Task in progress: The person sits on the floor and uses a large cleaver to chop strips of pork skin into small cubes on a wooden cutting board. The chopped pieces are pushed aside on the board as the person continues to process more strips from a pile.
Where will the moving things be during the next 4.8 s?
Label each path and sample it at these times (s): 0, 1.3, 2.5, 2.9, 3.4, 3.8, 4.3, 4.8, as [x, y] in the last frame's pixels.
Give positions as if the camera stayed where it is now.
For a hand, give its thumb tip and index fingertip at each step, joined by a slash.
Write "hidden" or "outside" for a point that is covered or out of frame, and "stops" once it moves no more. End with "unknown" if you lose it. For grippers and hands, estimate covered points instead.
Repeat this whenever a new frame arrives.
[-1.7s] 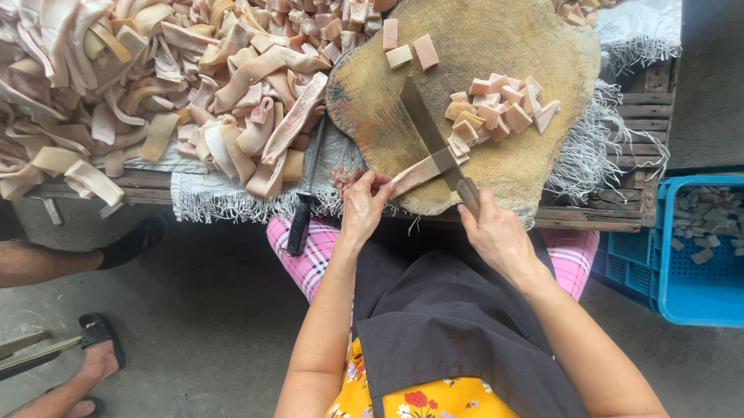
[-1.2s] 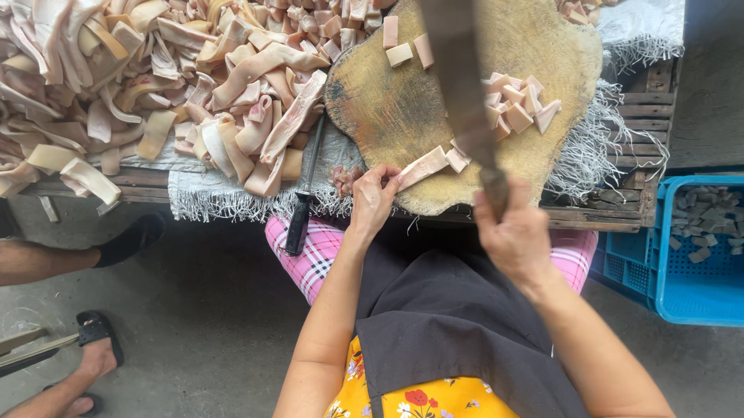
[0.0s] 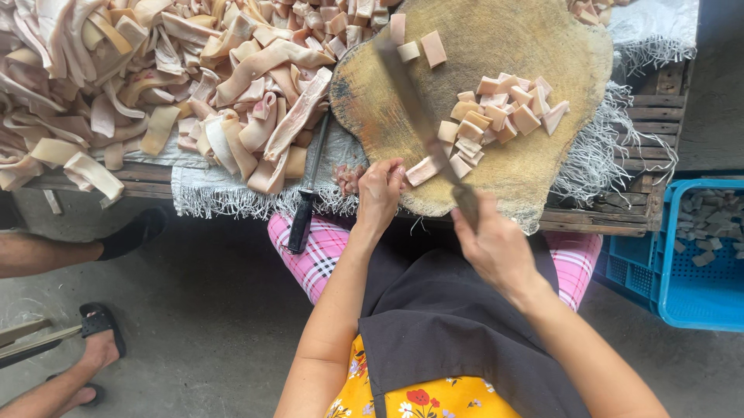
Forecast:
large cleaver: [423, 122] [478, 138] [440, 126] [478, 69] [464, 128] [444, 92] [513, 70] [473, 78]
long pink pork skin strip: [299, 114] [288, 139] [402, 164] [398, 166] [394, 171] [416, 162] [415, 168] [416, 169]
left hand: [401, 168]/[401, 160] [286, 140]/[291, 145] [373, 178]/[368, 173] [372, 177]/[369, 172] [373, 177]/[371, 172] [394, 170]/[390, 163] [404, 171]/[398, 164] [408, 170]/[401, 165]
right hand: [457, 214]/[475, 191] [502, 203]/[523, 202] [464, 189]/[483, 179] [500, 173]/[520, 158] [488, 193]/[501, 191] [468, 179]/[485, 172] [506, 174]/[523, 165] [495, 174]/[512, 163]

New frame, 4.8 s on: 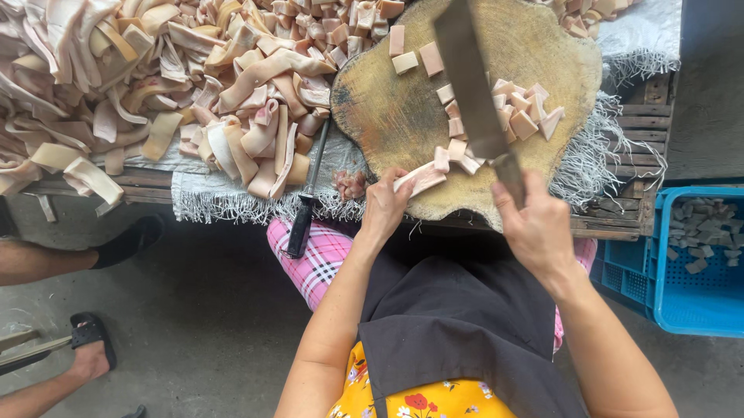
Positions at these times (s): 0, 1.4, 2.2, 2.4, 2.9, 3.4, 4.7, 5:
large cleaver: [475, 93] [453, 105] [437, 123] [424, 183] [483, 136] [479, 133] [446, 134] [493, 79]
long pink pork skin strip: [418, 179] [421, 175] [403, 148] hidden hidden hidden hidden hidden
wide pale pork skin strip: [285, 164] [285, 164] [285, 164] [284, 157] [278, 155] [432, 176] [405, 179] [406, 172]
heap of pork skin cubes: [514, 114] [514, 114] [514, 114] [514, 114] [510, 115] [494, 117] stops
left hand: [411, 180]/[404, 175] [413, 170]/[411, 164] [381, 169]/[371, 145] [293, 175]/[281, 159] [271, 168]/[279, 164] [396, 191]/[396, 173] [381, 185]/[375, 177] [380, 182]/[376, 173]
right hand: [497, 185]/[513, 175] [482, 196]/[497, 188] [468, 214]/[480, 206] [466, 238]/[477, 224] [501, 201]/[517, 206] [497, 201]/[512, 201] [478, 201]/[491, 197] [498, 181]/[517, 172]

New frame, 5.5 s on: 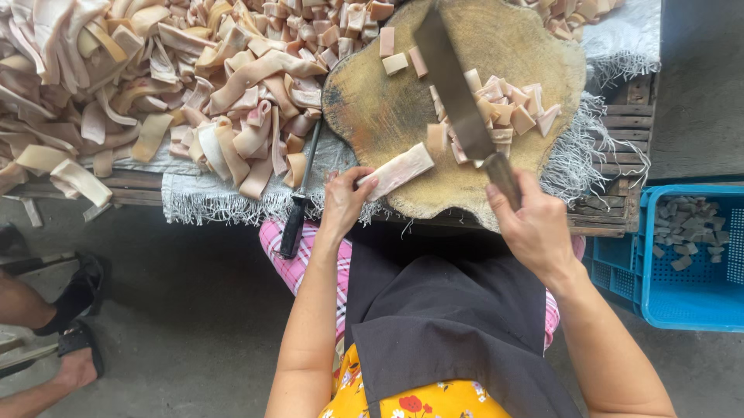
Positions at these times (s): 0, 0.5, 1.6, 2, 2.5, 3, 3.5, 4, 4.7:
large cleaver: [458, 95] [440, 138] [422, 144] [471, 84] [444, 97] [405, 143] [402, 140] [463, 140] [463, 132]
wide pale pork skin strip: [396, 172] [392, 177] [407, 174] [412, 169] [411, 168] [402, 167] hidden hidden hidden
curled tan pork skin strip: [295, 170] [295, 170] [295, 170] [295, 170] [295, 170] [295, 170] [295, 170] [278, 160] [426, 165]
left hand: [375, 179]/[371, 169] [374, 181]/[369, 175] [399, 172]/[393, 165] [402, 169]/[397, 163] [401, 164]/[399, 156] [401, 168]/[393, 154] [297, 161]/[289, 153] [279, 159]/[281, 159] [408, 167]/[396, 136]
right hand: [491, 188]/[504, 177] [476, 204]/[486, 198] [450, 210]/[469, 198] [484, 186]/[498, 176] [475, 195]/[490, 188] [438, 205]/[456, 196] [446, 221]/[455, 200] [487, 208]/[500, 200] [483, 199]/[497, 200]

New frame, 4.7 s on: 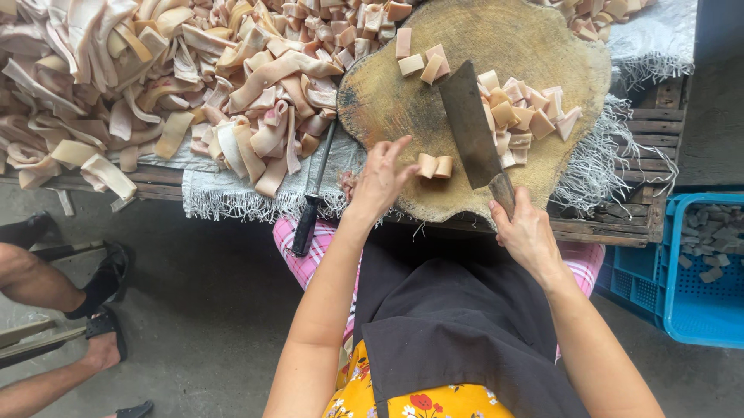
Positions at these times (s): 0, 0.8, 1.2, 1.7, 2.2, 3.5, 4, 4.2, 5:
large cleaver: [473, 134] [463, 125] [450, 158] [458, 141] [441, 152] [430, 148] [445, 101] [421, 160] [444, 159]
curled tan pork skin strip: [435, 166] [426, 167] [429, 174] [435, 175] [437, 176] [431, 175] [423, 176] [422, 179] hidden
left hand: [416, 167]/[405, 136] [414, 171]/[415, 157] [409, 177]/[407, 169] [420, 179]/[416, 171] [422, 176]/[418, 170] [417, 176]/[411, 170] [412, 176]/[409, 173] [409, 176]/[407, 172] [309, 154]/[297, 138]
right hand: [491, 201]/[506, 202] [487, 206]/[500, 195] [475, 226]/[491, 214] [482, 215]/[497, 202] [466, 219]/[485, 210] [458, 216]/[476, 206] [472, 213]/[490, 196] [450, 225]/[467, 212] [478, 220]/[492, 204]

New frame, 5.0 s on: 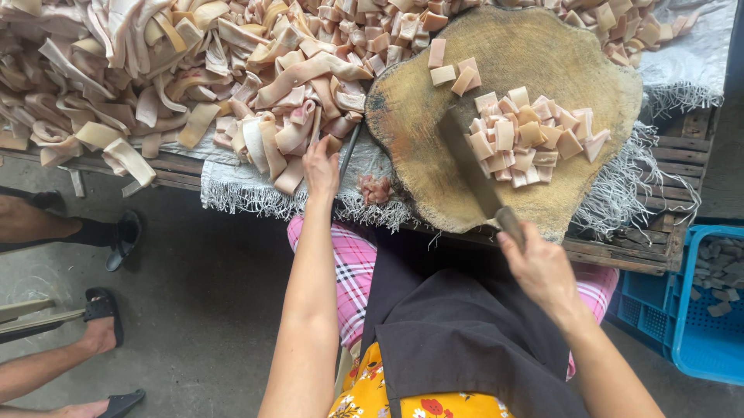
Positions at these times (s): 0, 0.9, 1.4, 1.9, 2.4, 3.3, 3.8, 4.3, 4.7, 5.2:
large cleaver: [473, 172] [497, 161] [496, 159] [496, 159] [497, 158] [506, 161] [550, 135] [447, 153] [408, 125] [467, 136]
long curly pork skin strip: [315, 130] [327, 150] [280, 103] [310, 115] [324, 139] [344, 113] [448, 162] [427, 161] [439, 165] [443, 164]
short pink pork skin piece: hidden hidden hidden hidden hidden hidden hidden hidden [395, 186] [354, 144]
left hand: [335, 155]/[325, 139] [339, 161]/[322, 157] [289, 101]/[285, 100] [289, 93]/[318, 112] [326, 156]/[325, 151] [344, 125]/[349, 110] [433, 137]/[423, 122] [391, 185]/[384, 188] [389, 189]/[385, 196] [354, 152]/[341, 143]
right hand: [503, 236]/[517, 221] [513, 230]/[533, 223] [512, 230]/[533, 225] [511, 227]/[533, 222] [512, 229]/[534, 221] [520, 228]/[539, 226] [545, 232]/[554, 227] [475, 218]/[488, 209] [445, 214]/[462, 198] [491, 218]/[503, 210]

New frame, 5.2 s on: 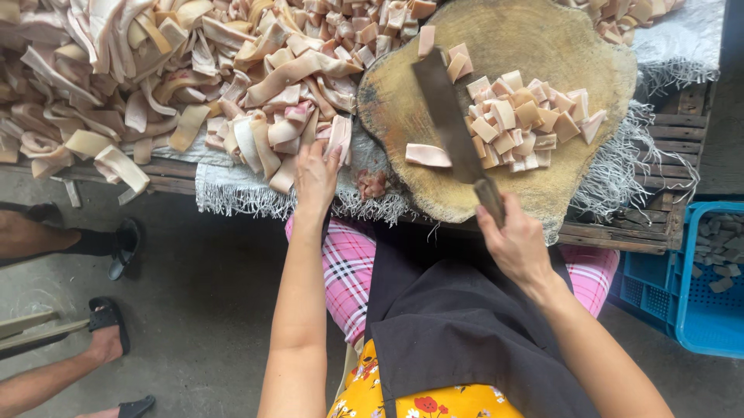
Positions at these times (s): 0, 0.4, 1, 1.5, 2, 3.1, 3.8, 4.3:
large cleaver: [452, 125] [509, 146] [473, 115] [447, 123] [497, 82] [484, 133] [470, 135] [447, 145]
long curly pork skin strip: [430, 156] [449, 157] [413, 158] [407, 163] [412, 166] [423, 171] [432, 167] [428, 167]
left hand: [339, 148]/[325, 139] [427, 159]/[422, 151] [375, 173]/[374, 165] [374, 176]/[373, 169] [379, 179]/[378, 173] [401, 176]/[400, 172] [415, 172]/[407, 168] [416, 168]/[412, 164]
right hand: [480, 208]/[493, 199] [515, 223]/[532, 215] [501, 203]/[515, 188] [476, 186]/[490, 182] [504, 177]/[522, 165] [505, 201]/[521, 198] [498, 203]/[513, 191] [475, 213]/[494, 206]

